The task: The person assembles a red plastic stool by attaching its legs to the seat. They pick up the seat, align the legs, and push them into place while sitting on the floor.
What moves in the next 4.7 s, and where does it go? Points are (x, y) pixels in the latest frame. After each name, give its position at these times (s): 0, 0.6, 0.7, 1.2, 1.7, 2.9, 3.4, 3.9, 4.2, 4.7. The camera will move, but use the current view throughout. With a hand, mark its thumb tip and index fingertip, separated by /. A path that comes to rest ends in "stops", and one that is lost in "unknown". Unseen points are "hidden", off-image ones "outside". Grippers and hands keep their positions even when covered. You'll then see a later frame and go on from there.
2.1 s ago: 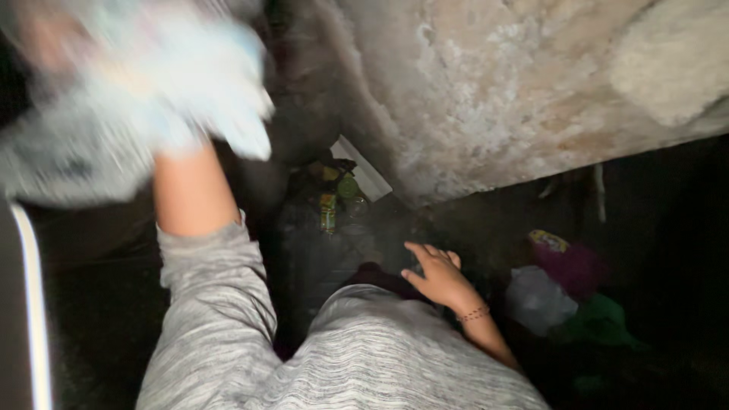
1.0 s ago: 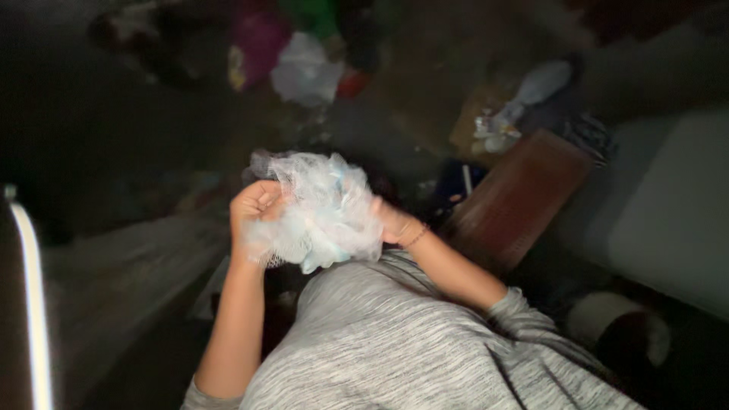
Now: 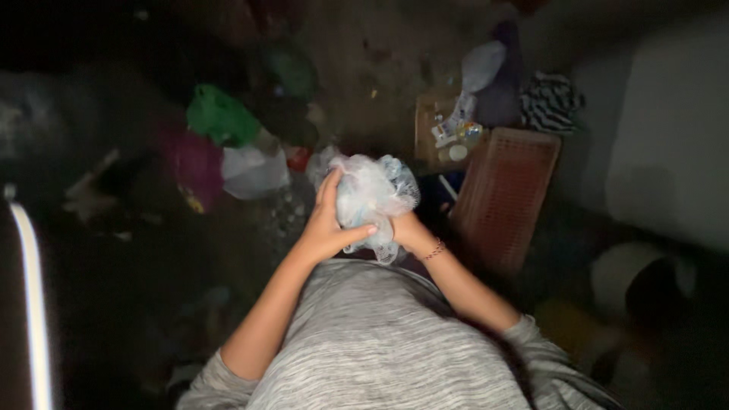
pale blue-white mesh bath sponge: (370, 199) (340, 112) (338, 102) (328, 106) outside outside outside outside outside outside
left hand: (368, 224)/(335, 170) (340, 136)/(324, 105) (334, 125)/(313, 91) (325, 87)/(319, 45) (313, 103)/(309, 61) (303, 90)/(304, 73) (314, 118)/(307, 83) (300, 101)/(299, 92) (299, 98)/(304, 87) (302, 104)/(306, 94)
right hand: (366, 212)/(365, 185) (346, 130)/(345, 110) (346, 119)/(345, 96) (341, 120)/(333, 116) (418, 16)/outside outside outside outside outside outside

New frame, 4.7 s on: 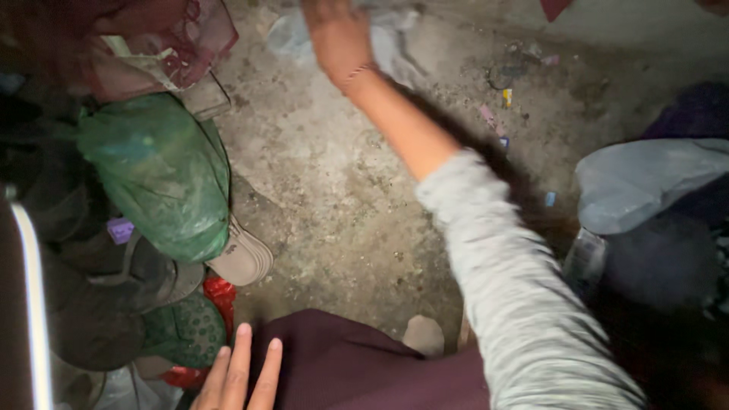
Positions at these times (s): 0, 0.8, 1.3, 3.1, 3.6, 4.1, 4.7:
pale blue-white mesh bath sponge: (330, 36) (537, 74) (405, 171) (319, 63) (578, 94) (562, 121) (616, 158)
left hand: (266, 373)/(275, 338) (273, 370)/(283, 331) (278, 368)/(287, 331) (271, 403)/(271, 361) (266, 383)/(268, 347) (299, 373)/(305, 336) (287, 368)/(291, 331)
right hand: (322, 29)/(313, 8) (551, 84)/(564, 44) (421, 193)/(415, 184) (322, 56)/(309, 35) (573, 86)/(578, 84) (550, 153)/(575, 120) (613, 152)/(622, 136)

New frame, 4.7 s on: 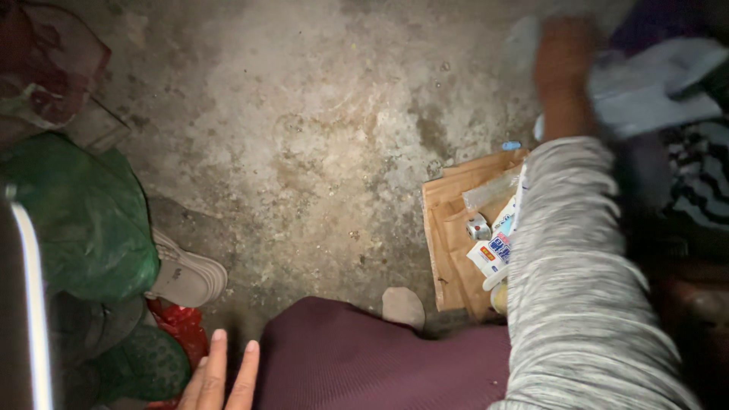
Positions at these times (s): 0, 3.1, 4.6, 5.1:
pale blue-white mesh bath sponge: (541, 48) (532, 19) (559, 90) hidden
left hand: (252, 382)/(248, 344) (320, 311)/(307, 227) (342, 335)/(345, 242) (358, 335)/(375, 246)
right hand: (535, 42)/(537, 22) (568, 23)/outside (567, 92)/(586, 61) unknown

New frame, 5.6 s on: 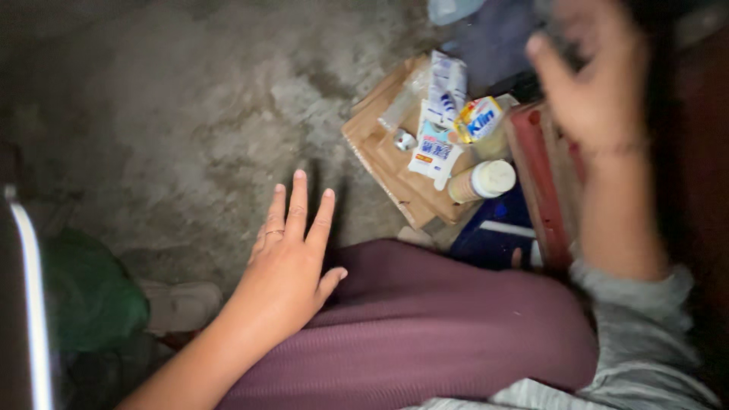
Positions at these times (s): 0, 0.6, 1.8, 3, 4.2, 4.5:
dusty red perforated plastic panel: (672, 171) (671, 235) (657, 219) outside (198, 111) (181, 100)
left hand: (342, 276)/(333, 186) (414, 283)/(437, 202) (377, 274)/(385, 202) (384, 279)/(391, 210) (147, 171)/(179, 152) (148, 162)/(161, 144)

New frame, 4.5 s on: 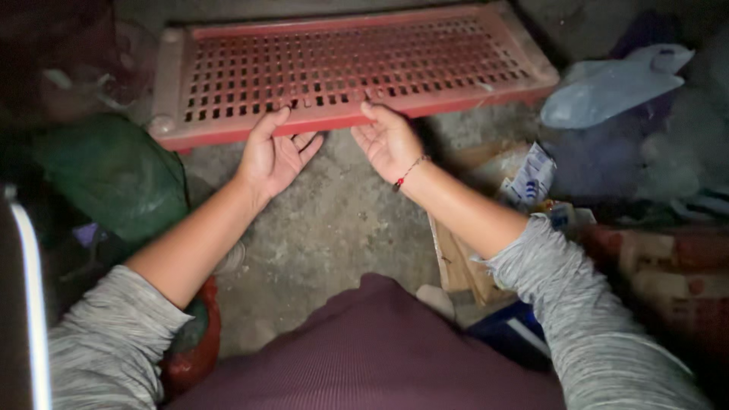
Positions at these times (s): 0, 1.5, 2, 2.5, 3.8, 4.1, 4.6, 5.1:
dusty red perforated plastic panel: (347, 71) (351, 49) (348, 52) (348, 53) (357, 146) (330, 126) (338, 84) (337, 70)
left hand: (282, 109)/(295, 101) (293, 104)/(297, 103) (294, 105)/(298, 107) (294, 106)/(300, 107) (300, 144)/(312, 142) (305, 160)/(311, 148) (322, 127)/(316, 111) (342, 123)/(334, 109)
right hand: (368, 105)/(369, 101) (368, 111)/(363, 108) (364, 111)/(364, 110) (369, 106)/(366, 113) (406, 94)/(395, 83) (414, 131)/(416, 80) (415, 152)/(403, 174) (429, 122)/(420, 128)

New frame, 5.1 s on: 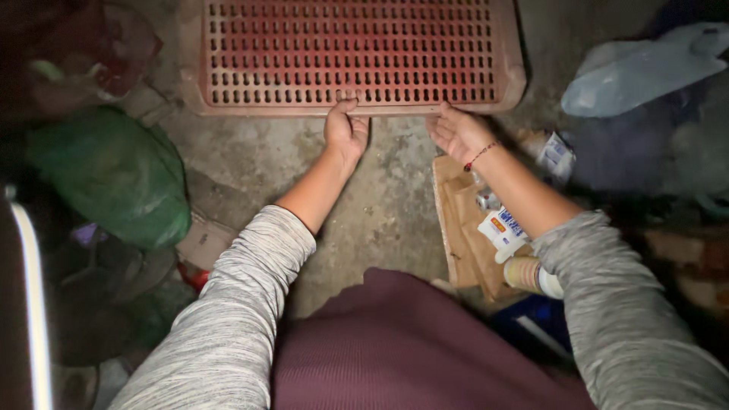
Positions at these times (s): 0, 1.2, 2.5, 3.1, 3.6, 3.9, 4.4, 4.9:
dusty red perforated plastic panel: (351, 46) (353, 43) (279, 176) (279, 176) (279, 176) (279, 176) hidden hidden
red perforated plastic tray with tube legs: (721, 307) (721, 307) (669, 308) (692, 297) (698, 225) (564, 163) (339, 83) (305, 22)
left hand: (353, 104)/(344, 88) (339, 91)/(350, 102) (519, 243)/(529, 200) (546, 220)/(547, 172) (492, 189)/(485, 134) (355, 165)/(337, 115) (180, 121)/(160, 97) (162, 79)/(140, 58)
right hand: (446, 105)/(436, 111) (440, 102)/(432, 105) outside outside outside outside (568, 134)/(569, 123) (473, 68)/(482, 60)

